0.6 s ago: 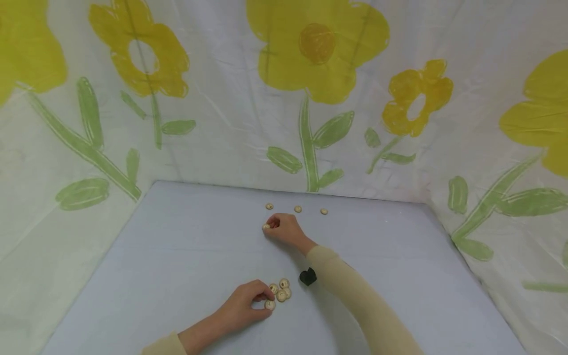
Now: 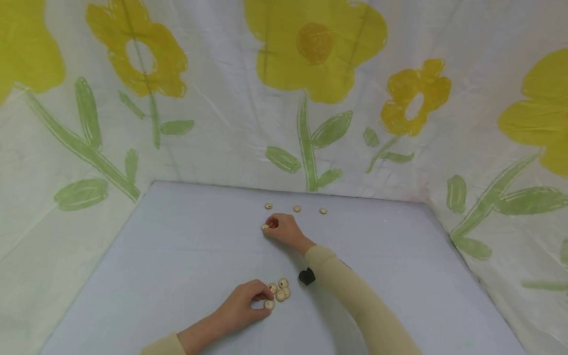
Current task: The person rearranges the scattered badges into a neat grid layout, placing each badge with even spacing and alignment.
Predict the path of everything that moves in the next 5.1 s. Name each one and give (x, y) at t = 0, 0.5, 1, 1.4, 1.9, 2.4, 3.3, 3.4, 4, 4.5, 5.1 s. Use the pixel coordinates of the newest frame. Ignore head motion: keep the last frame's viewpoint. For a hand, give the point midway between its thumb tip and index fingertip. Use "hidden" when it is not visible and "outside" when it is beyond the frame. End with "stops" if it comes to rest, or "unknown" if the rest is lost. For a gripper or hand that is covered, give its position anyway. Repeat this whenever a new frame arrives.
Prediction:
right hand: (262, 228) (263, 228) (270, 233) (278, 244) (282, 261) (282, 285) (282, 296) stops

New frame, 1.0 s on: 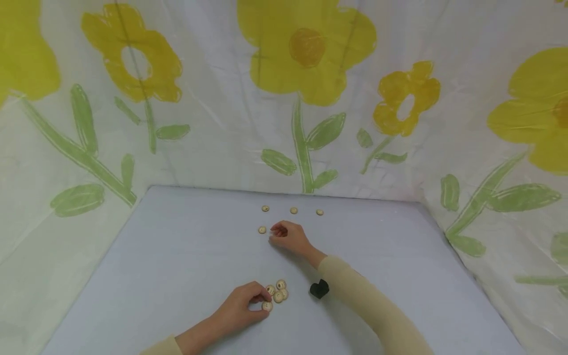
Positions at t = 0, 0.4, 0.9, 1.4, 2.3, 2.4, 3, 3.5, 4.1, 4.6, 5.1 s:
round wooden badge: (284, 294) (284, 294) (284, 294) (284, 294) (285, 295) (285, 295) (285, 295) (285, 295) (287, 294) (289, 285) (291, 266)
right hand: (267, 235) (275, 246) (279, 263) (279, 286) (279, 297) (279, 297) (279, 296) (280, 297) (282, 295) (285, 287) (288, 268)

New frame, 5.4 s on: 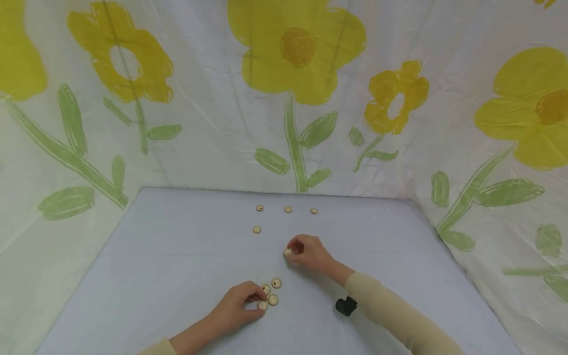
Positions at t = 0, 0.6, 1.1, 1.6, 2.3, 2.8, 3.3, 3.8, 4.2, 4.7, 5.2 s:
round wooden badge: (288, 252) (288, 234) stops
right hand: (284, 253) (286, 235) (285, 232) (285, 231) (285, 231) (287, 230) (286, 237) (285, 248) (282, 260) (278, 277) (272, 294)

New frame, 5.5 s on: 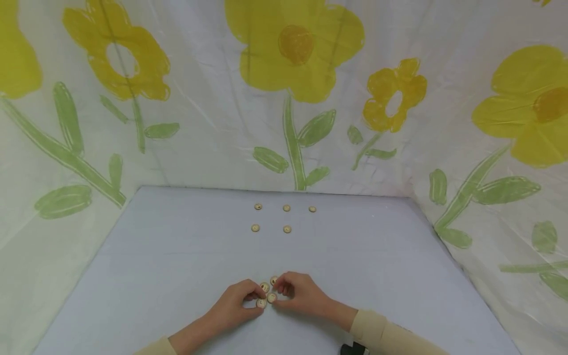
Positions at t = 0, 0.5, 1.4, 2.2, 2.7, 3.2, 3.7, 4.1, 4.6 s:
round wooden badge: (271, 298) (271, 298) (273, 297) (282, 280) (297, 253) (308, 238) (314, 230) stops
right hand: (270, 297) (268, 300) (269, 299) (278, 280) (294, 254) (306, 239) (311, 230) stops

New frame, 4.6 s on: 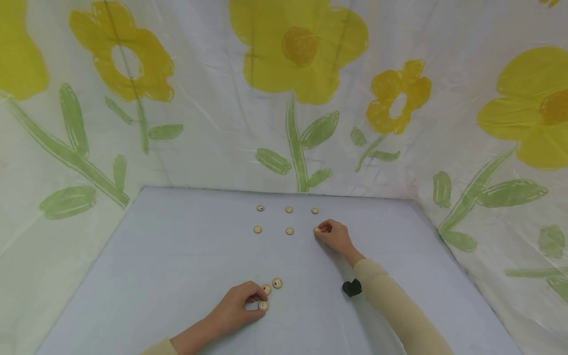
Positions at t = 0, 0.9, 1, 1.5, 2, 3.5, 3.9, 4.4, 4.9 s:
right hand: (315, 231) (316, 230) (316, 231) (312, 237) (302, 247) (274, 283) (273, 284) (273, 284) (271, 276)

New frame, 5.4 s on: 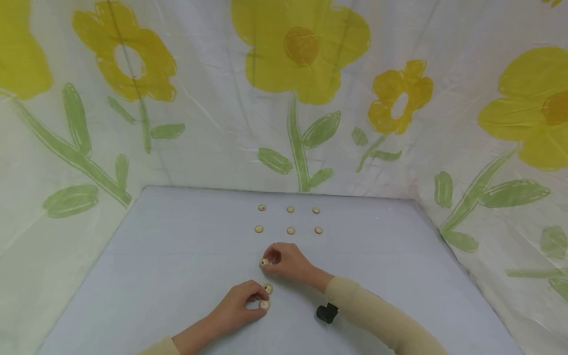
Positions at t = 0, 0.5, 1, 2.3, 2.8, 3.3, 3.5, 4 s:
round pale wooden badge: (264, 305) (265, 305) (265, 305) (263, 306) (252, 302) stops
left hand: (263, 306) (264, 306) (264, 306) (262, 306) (252, 303) stops
right hand: (259, 263) (253, 257) (252, 256) (259, 262) (264, 274) (266, 285) (265, 287) (263, 289)

